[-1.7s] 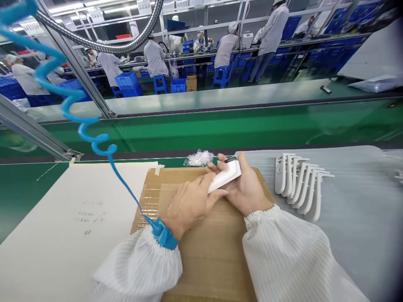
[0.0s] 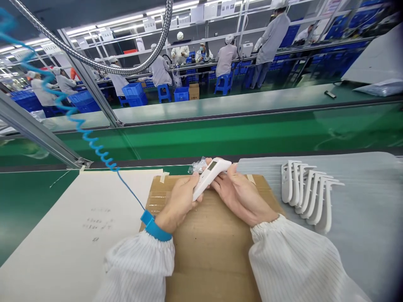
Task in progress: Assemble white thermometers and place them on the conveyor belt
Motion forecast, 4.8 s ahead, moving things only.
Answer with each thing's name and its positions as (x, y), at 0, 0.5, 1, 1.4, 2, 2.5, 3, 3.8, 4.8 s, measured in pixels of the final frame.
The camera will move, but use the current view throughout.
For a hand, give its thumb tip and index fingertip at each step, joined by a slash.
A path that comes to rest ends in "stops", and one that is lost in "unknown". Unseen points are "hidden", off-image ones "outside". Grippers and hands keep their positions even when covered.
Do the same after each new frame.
white thermometer body with circuit board: (210, 177) (232, 186) (149, 161) (115, 151) stops
white thermometer front cover: (208, 175) (232, 190) (149, 162) (115, 151) stops
stack of white plastic covers: (309, 192) (309, 192) (309, 192) (309, 192) (303, 183) (328, 196) (319, 197) (314, 187) (331, 187)
left hand: (201, 166)/(207, 188) (226, 193)/(223, 189) unknown
right hand: (233, 157)/(214, 160) (234, 158)/(232, 167) (230, 160)/(224, 163) (226, 162)/(223, 163) (281, 179)/(304, 159) (298, 178)/(295, 155) (215, 172)/(217, 165) (286, 186)/(313, 170) (341, 202)/(350, 188)

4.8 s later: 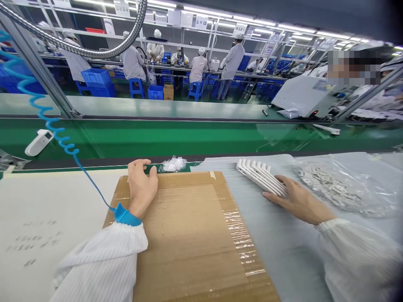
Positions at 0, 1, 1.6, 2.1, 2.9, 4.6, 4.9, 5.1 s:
stack of white plastic covers: (262, 178) (261, 178) (259, 170) (256, 174) (263, 180) hidden (257, 177) (251, 178)
right hand: (266, 188)/(272, 178) (275, 183)/(272, 172) (259, 177)/(264, 169) (254, 180)/(264, 170) (284, 195)/(284, 181) unknown

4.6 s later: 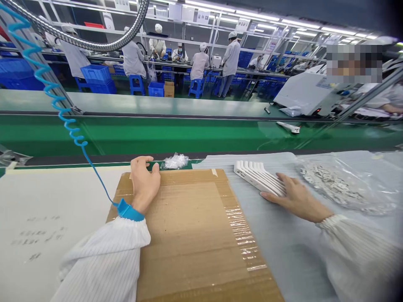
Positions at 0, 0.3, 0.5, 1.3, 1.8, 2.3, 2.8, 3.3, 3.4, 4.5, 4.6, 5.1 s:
stack of white plastic covers: hidden (260, 175) (254, 175) (255, 170) (258, 166) (260, 177) (261, 182) stops

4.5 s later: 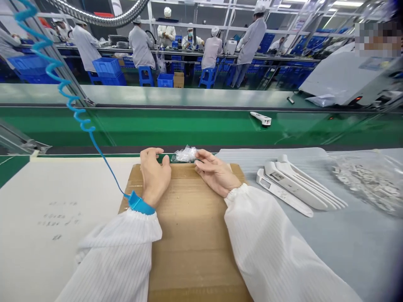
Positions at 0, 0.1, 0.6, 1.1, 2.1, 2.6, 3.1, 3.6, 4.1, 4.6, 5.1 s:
white thermometer body with circuit board: (261, 118) (261, 118) (261, 118) (261, 118) (261, 118) (261, 118) (223, 134) (185, 150) (188, 164) (153, 151) (170, 155)
left hand: (165, 158)/(164, 152) (165, 158)/(164, 153) (164, 159)/(162, 152) (163, 158)/(159, 146) (160, 169)/(151, 138) (162, 159)/(147, 139) (159, 159)/(149, 144) (181, 152)/(176, 142) (192, 168)/(197, 161) (165, 155)/(169, 157) (173, 159)/(175, 158)
right hand: (196, 164)/(200, 154) (198, 166)/(202, 154) (197, 165)/(202, 155) (198, 163)/(201, 155) (199, 161)/(201, 155) (208, 142)/(210, 136) unknown

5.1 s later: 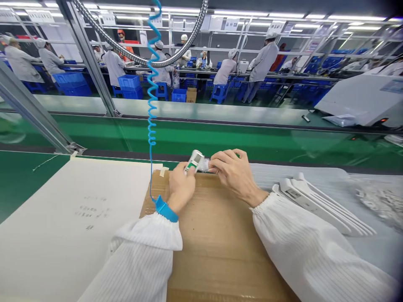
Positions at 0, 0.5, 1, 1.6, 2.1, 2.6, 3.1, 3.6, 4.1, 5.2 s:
white thermometer body with circuit board: (194, 163) (169, 157) (183, 156) (200, 162) (221, 163) (243, 179) (219, 171) (229, 171) (240, 176) (239, 168)
white thermometer front cover: (276, 189) (282, 197) (288, 206) (211, 167) (221, 167) (238, 185) (209, 177) (222, 176) (235, 181) (229, 171)
left hand: (190, 167)/(192, 166) (174, 159)/(173, 159) (189, 159)/(183, 154) (208, 169)/(202, 174) (206, 169)/(204, 160) (230, 195)/(223, 179) (220, 176)/(214, 162) (223, 179)/(219, 166) (227, 187)/(224, 174) (206, 164)/(218, 186)
right hand: (211, 163)/(209, 168) (252, 174)/(250, 175) (276, 195)/(298, 207) (213, 167)/(213, 157) (223, 165)/(217, 158) (240, 164)/(237, 168) (216, 166)/(214, 167) (224, 161)/(219, 166) (237, 159)/(231, 165) (237, 155)/(220, 156)

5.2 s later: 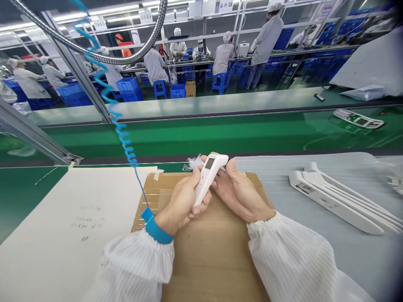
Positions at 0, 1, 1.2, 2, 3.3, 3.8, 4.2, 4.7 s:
white thermometer body with circuit board: hidden (143, 140) (138, 133) (89, 143) stops
white thermometer front cover: hidden (143, 140) (138, 133) (89, 143) stops
left hand: (197, 165)/(213, 187) (151, 146)/(149, 144) (148, 136)/(142, 135) (182, 170)/(178, 158) (178, 169)/(172, 157) stops
right hand: (229, 152)/(211, 155) (222, 157)/(214, 156) (224, 156)/(216, 155) (228, 155)/(217, 155) (225, 155)/(215, 155) (213, 170)/(216, 157) (212, 175)/(215, 158) (211, 177)/(215, 159)

